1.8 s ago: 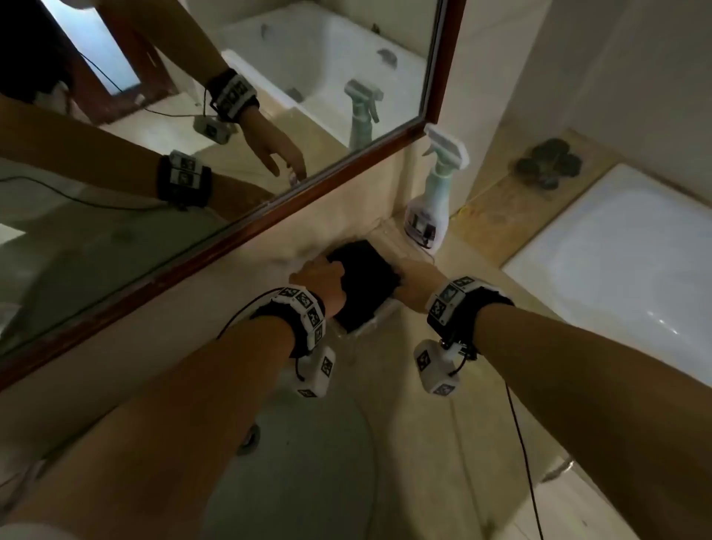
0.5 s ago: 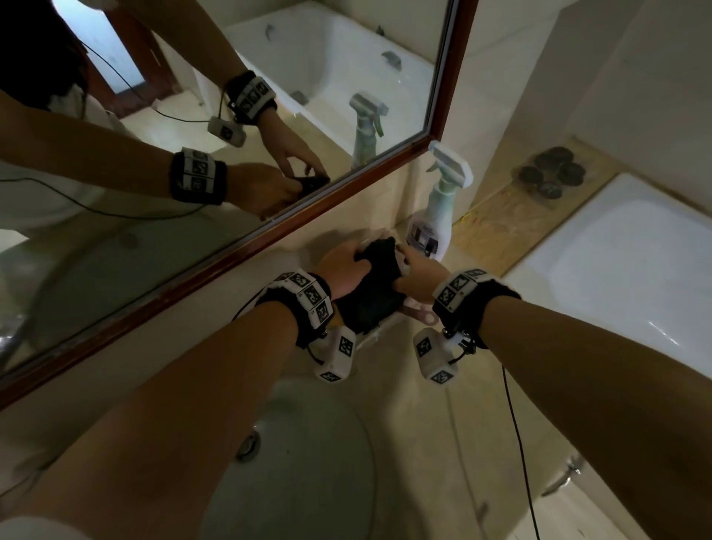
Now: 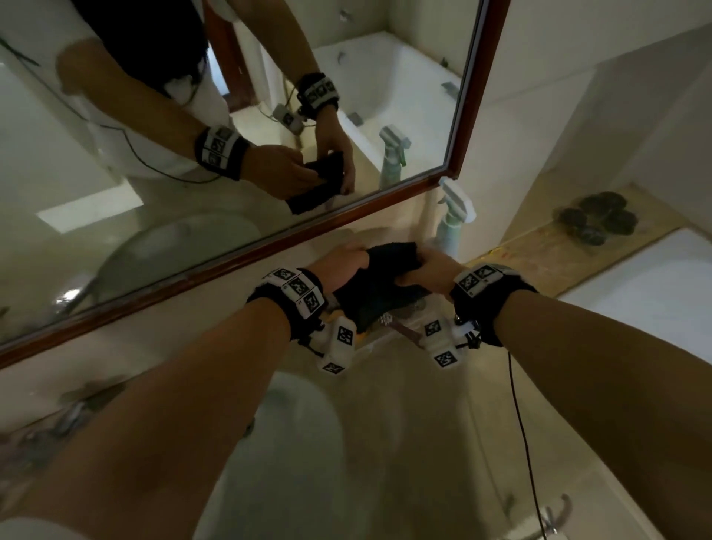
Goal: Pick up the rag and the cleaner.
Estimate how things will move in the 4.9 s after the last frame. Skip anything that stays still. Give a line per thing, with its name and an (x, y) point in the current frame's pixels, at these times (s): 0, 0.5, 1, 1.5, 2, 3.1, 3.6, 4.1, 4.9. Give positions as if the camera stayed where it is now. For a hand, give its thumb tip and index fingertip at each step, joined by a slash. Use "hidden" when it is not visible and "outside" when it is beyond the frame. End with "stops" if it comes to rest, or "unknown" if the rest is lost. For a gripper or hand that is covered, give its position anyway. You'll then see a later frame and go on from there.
dark folded rag: (378, 284) (391, 284) (365, 283) (364, 284) (363, 274) (333, 274) (330, 269) (319, 259) (365, 269)
white spray cleaner bottle: (449, 228) (449, 228) (443, 241) (443, 246) (452, 267) (434, 311) (437, 316) (440, 316) (469, 255)
left hand: (368, 263)/(375, 264) (374, 280)/(375, 283) (355, 258)/(359, 272) (346, 268)/(354, 279) (355, 252)/(362, 262) (315, 259)/(331, 260) (307, 256)/(328, 252) (287, 248)/(309, 245) (350, 251)/(361, 255)
right hand: (395, 284)/(396, 265) (396, 258)/(402, 257) (433, 228)/(453, 208) (434, 215)/(437, 204) (423, 235)/(411, 215) (386, 290)/(385, 281) (382, 292)/(387, 278) (384, 292)/(385, 277) (440, 215)/(443, 215)

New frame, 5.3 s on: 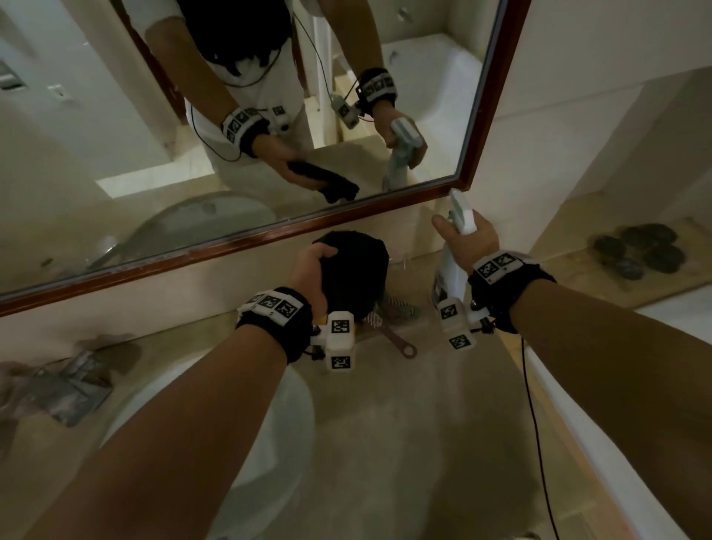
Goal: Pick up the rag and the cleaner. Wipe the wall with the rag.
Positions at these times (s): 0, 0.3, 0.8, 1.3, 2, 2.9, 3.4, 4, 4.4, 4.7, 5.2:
dark folded rag: (354, 273) (353, 278) (355, 281) (355, 288) outside hidden hidden hidden hidden hidden hidden
white spray cleaner bottle: (454, 258) (452, 258) (447, 262) (442, 273) (442, 273) hidden hidden hidden hidden hidden hidden
left hand: (341, 253)/(351, 261) (343, 257)/(349, 266) (343, 260)/(352, 268) (344, 258)/(356, 261) outside unknown
right hand: (436, 217)/(446, 222) (437, 219)/(449, 224) (436, 238)/(452, 229) (449, 263)/(482, 249) outside unknown

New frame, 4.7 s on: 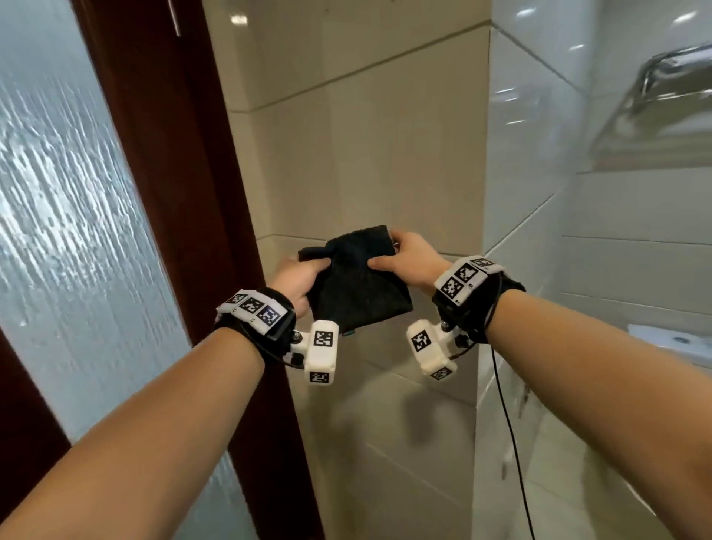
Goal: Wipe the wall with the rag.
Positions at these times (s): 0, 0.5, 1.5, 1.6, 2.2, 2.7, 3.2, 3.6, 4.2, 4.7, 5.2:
dark folded rag: (356, 279) (360, 186) (390, 80) (393, 70) (390, 58) (402, 57) (397, 59) (391, 49) outside outside (403, 30)
left hand: (331, 264)/(333, 261) (342, 162)/(342, 154) (361, 57)/(352, 53) (360, 51)/(351, 44) (367, 26)/(352, 50) (392, 78)/(388, 37) (387, 97)/(380, 46) (383, 82)/(375, 24) (381, 11)/outside (386, 33)/outside (388, 65)/(392, 3)
right hand: (367, 259)/(371, 247) (373, 167)/(383, 152) (415, 44)/(419, 46) (416, 38)/(423, 39) (414, 53)/(409, 16) (411, 68)/(399, 22) (409, 75)/(399, 23) (399, 68)/(391, 12) (392, 1)/outside (402, 23)/outside (415, 44)/outside

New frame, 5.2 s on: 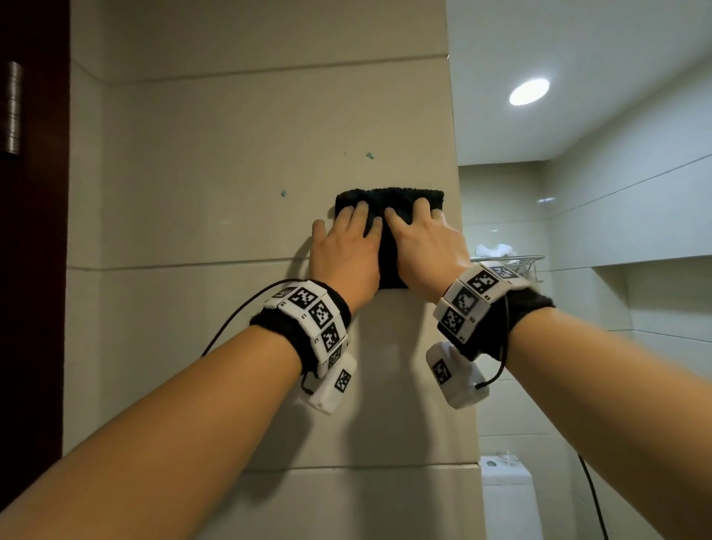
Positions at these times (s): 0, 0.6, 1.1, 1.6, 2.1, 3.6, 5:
dark folded rag: (388, 235) (400, 208) (368, 199) (378, 159) (413, 177) (389, 143) (408, 159)
left hand: (370, 259)/(376, 211) (396, 229)/(388, 183) (366, 220)/(354, 172) (366, 181)/(366, 128) (396, 194)/(406, 145) (390, 172)/(378, 120) (400, 193)/(396, 139)
right hand: (403, 249)/(393, 206) (414, 219)/(400, 178) (382, 211)/(368, 166) (382, 171)/(379, 120) (415, 187)/(419, 143) (395, 170)/(393, 114) (407, 187)/(411, 135)

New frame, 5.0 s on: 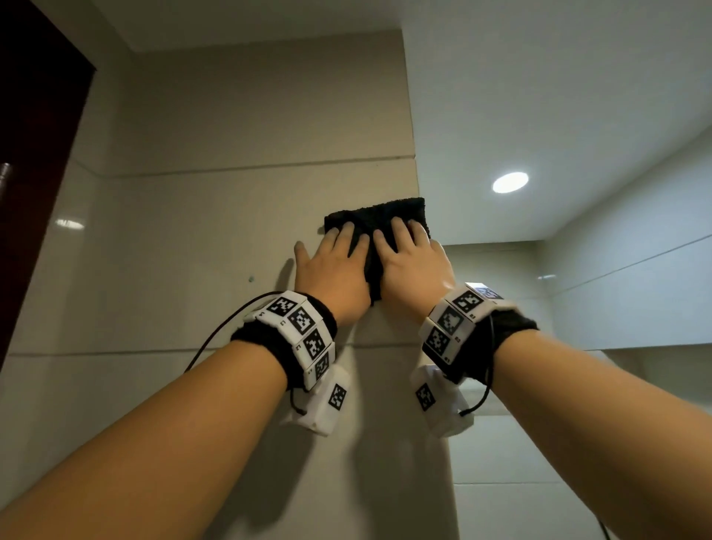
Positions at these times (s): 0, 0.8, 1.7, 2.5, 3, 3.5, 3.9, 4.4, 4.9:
dark folded rag: (376, 247) (368, 187) (250, 237) (257, 289) (335, 280) (275, 288) (164, 300) (123, 298) (119, 303)
left hand: (368, 281)/(365, 228) (364, 216)/(361, 170) (245, 271)/(243, 222) (253, 332)/(249, 274) (330, 323)/(327, 264) (264, 332)/(262, 272) (144, 346)/(150, 284) (100, 350)/(114, 307) (102, 376)/(117, 322)
right hand: (375, 274)/(379, 224) (369, 200)/(370, 159) (253, 261)/(245, 217) (260, 321)/(255, 269) (342, 312)/(336, 260) (277, 326)/(271, 271) (162, 339)/(161, 285) (122, 339)/(122, 283) (118, 339)/(116, 297)

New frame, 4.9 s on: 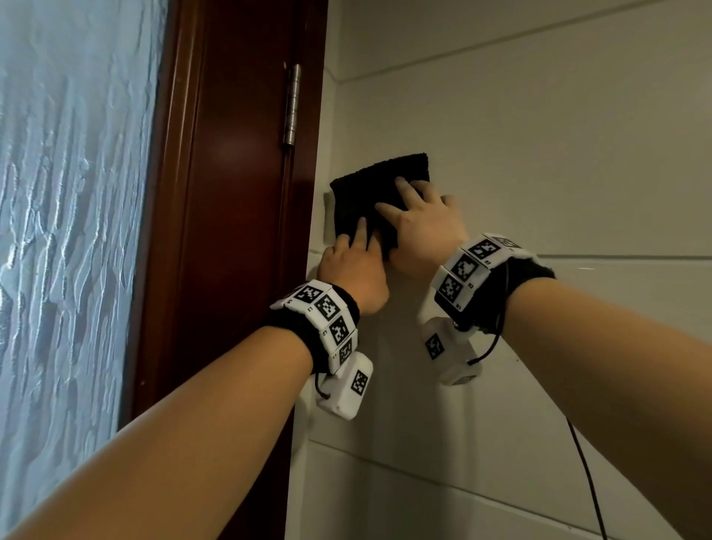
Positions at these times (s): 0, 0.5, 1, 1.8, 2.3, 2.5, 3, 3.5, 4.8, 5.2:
dark folded rag: (380, 208) (368, 196) (376, 131) (383, 91) (390, 91) (429, 89) (623, 82) (632, 133) outside outside
left hand: (373, 275)/(375, 227) (368, 254)/(361, 201) (372, 161)/(371, 137) (376, 94)/(369, 107) (384, 110)/(380, 77) (425, 108)/(421, 73) (620, 102)/(613, 57) (627, 169)/(619, 119) outside outside
right hand: (384, 242)/(376, 203) (372, 229)/(366, 198) (380, 151)/(375, 132) (387, 108)/(383, 102) (403, 122)/(396, 84) (443, 121)/(435, 83) (649, 116)/(637, 62) (654, 158)/(638, 141) outside outside

